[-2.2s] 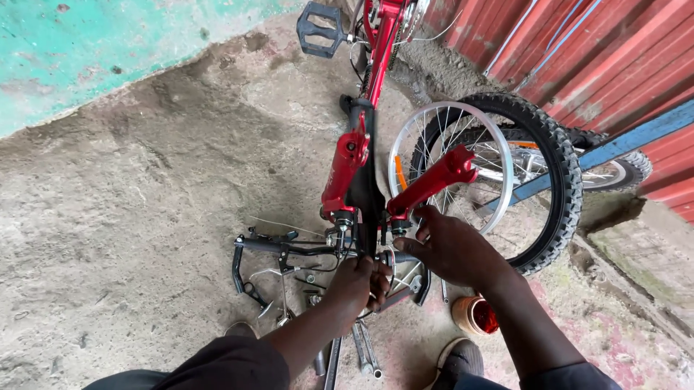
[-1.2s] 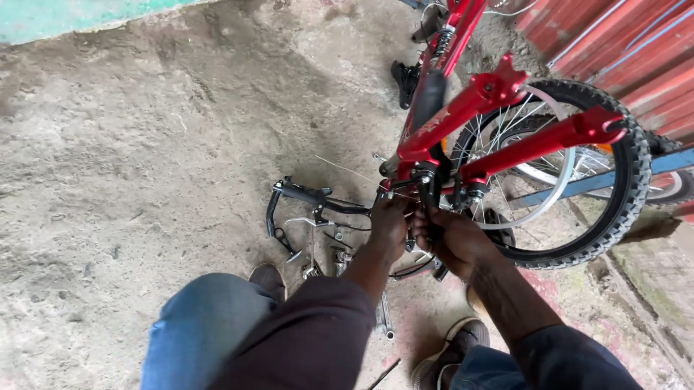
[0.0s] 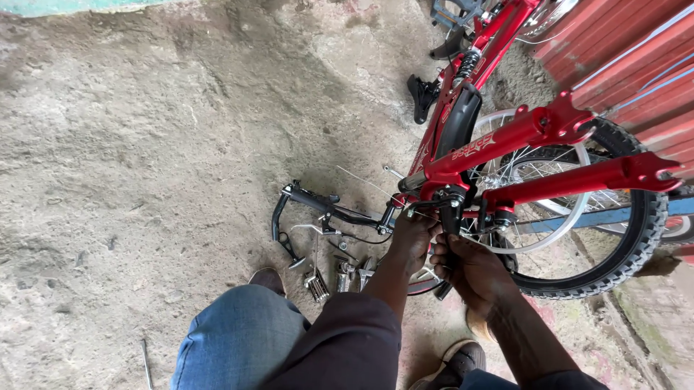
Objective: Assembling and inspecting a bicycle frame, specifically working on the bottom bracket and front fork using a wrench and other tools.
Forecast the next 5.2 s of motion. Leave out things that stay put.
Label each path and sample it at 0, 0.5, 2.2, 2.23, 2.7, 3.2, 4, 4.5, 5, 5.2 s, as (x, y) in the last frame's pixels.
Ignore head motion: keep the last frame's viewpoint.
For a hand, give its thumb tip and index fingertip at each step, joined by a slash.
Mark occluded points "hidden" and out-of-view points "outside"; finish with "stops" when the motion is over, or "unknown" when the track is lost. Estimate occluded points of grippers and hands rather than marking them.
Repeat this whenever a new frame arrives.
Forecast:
red-handled screwdriver: hidden hidden hidden hidden (458, 257) (448, 271) (471, 298) (460, 304) (447, 344) (450, 387)
black plastic mudguard: (455, 146) (469, 157) (505, 172) stops
left hand: (436, 218)/(434, 215) (437, 218)/(437, 222) (359, 258)/(352, 256) (356, 271)/(350, 267) (402, 296)/(411, 289) (389, 267)/(407, 273) (387, 267)/(405, 272) (412, 280)/(419, 293) (414, 304)/(402, 309) (432, 256)/(432, 261)
right hand: (456, 234)/(442, 237) (438, 236)/(428, 245) (460, 296)/(455, 297) (456, 302)/(454, 304) (438, 284)/(431, 281) (454, 275)/(449, 284) (466, 295)/(466, 308) (451, 301)/(445, 308) (480, 317)/(444, 319) (463, 353)/(445, 339)

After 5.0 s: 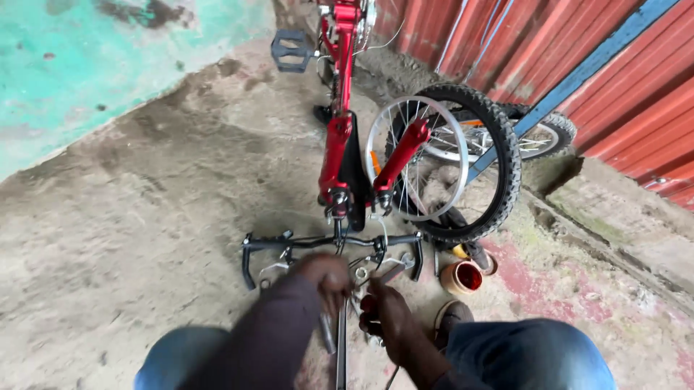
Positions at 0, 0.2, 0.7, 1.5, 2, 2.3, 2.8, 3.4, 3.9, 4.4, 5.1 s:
red-handled screwdriver: (369, 311) (372, 342) (349, 303) (338, 297) (339, 295) (341, 294) (340, 293) (334, 303) (334, 296) (339, 294) (340, 293)
black plastic mudguard: (354, 173) (354, 173) (335, 192) stops
left hand: (351, 293)/(345, 302) (332, 250)/(334, 254) (325, 222)/(335, 226) (323, 226)/(321, 220) (322, 225)/(317, 217) (326, 224)/(318, 216) (325, 225)/(318, 217) (327, 225)/(323, 220) (326, 226)/(323, 220) (327, 226)/(324, 220) (326, 224)/(329, 217)
right hand: (379, 278)/(361, 293) (367, 311)/(355, 308) (346, 325)/(344, 318) (337, 321)/(333, 308) (338, 316)/(339, 303) (339, 313)/(337, 301) (341, 310)/(337, 299) (330, 321)/(334, 321) (335, 309)/(332, 317) (345, 308)/(338, 317) (345, 308)/(339, 317)

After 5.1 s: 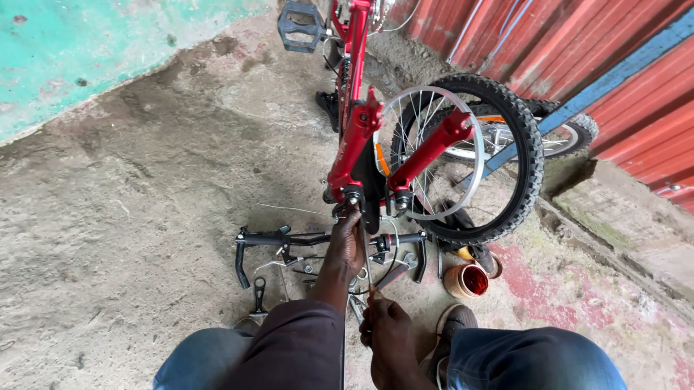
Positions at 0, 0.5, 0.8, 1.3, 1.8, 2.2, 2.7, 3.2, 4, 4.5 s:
left hand: (357, 212)/(360, 206) (355, 208)/(363, 206) (353, 205)/(362, 198) (357, 204)/(369, 193) (358, 203)/(369, 192) (357, 205)/(369, 195) (360, 204)/(370, 195) (359, 207)/(370, 196) (376, 225)/(368, 235) (368, 224)/(369, 231)
right hand: (375, 297)/(367, 305) (370, 305)/(370, 314) (368, 305)/(367, 313) (370, 305)/(363, 314) (369, 302)/(363, 314) (364, 310)/(360, 320) (360, 315)/(360, 322) (360, 315)/(360, 321) (365, 309)/(362, 315) (369, 309)/(364, 314)

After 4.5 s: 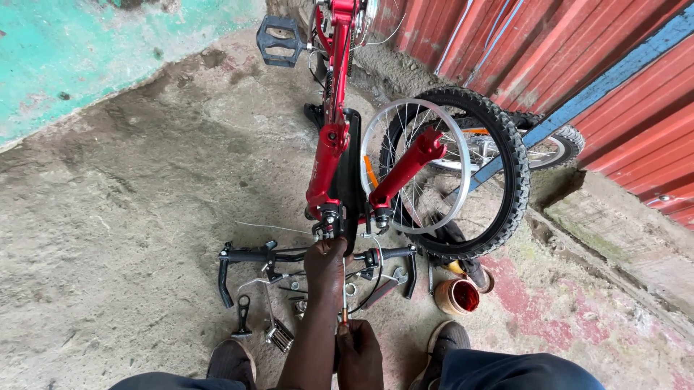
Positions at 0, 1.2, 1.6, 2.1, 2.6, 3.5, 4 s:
left hand: (342, 240)/(343, 246) (339, 232)/(339, 219) (342, 235)/(338, 224) (341, 235)/(339, 220) stops
right hand: (344, 328)/(338, 334) (343, 328)/(341, 334) (343, 329)/(341, 334) (352, 325)/(331, 327) (353, 322)/(337, 339) (357, 322)/(340, 335) (360, 323)/(339, 334)

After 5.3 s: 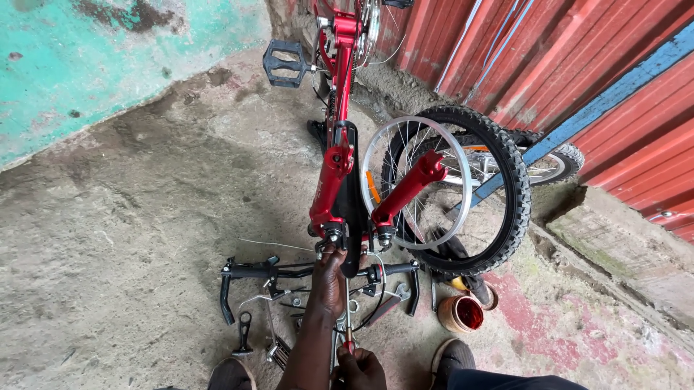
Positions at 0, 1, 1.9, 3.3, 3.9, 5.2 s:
red-handled screwdriver: (348, 328) (352, 327) (352, 327) (360, 325) (484, 300) (341, 340)
right hand: (346, 351)/(348, 361) (366, 343)/(346, 359) (353, 348)/(354, 360) (367, 338)/(351, 351) (480, 306)/(459, 307) (337, 369)/(331, 356)

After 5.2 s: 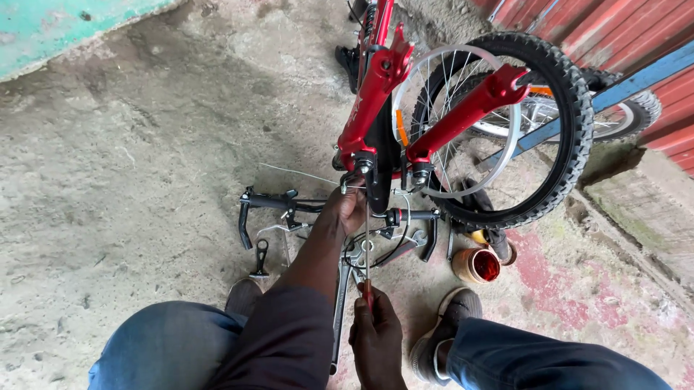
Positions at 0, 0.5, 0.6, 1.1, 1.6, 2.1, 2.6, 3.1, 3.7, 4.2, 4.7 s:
red-handled screwdriver: (368, 276) (374, 270) (379, 267) (380, 263) (375, 266) (389, 264) (392, 265) (389, 264) (389, 263) (387, 264) (383, 262)
black plastic mudguard: (382, 141) (380, 139) (379, 141) (384, 144) (389, 145) (391, 122) (382, 123) stops
left hand: (364, 182)/(369, 177) (362, 179)/(368, 175) (362, 179)/(371, 178) (364, 193)/(373, 185) (370, 192)/(375, 185) (381, 198)/(382, 193) (388, 197)/(386, 184) stops
right hand: (361, 303)/(355, 290) (375, 289)/(365, 276) (378, 286)/(368, 273) (380, 282)/(370, 269) (368, 284)/(362, 276) (386, 283)/(377, 276) (389, 284)/(382, 277) (383, 284)/(379, 275) (382, 283)/(378, 276) (385, 281)/(377, 275) (383, 281)/(372, 270)

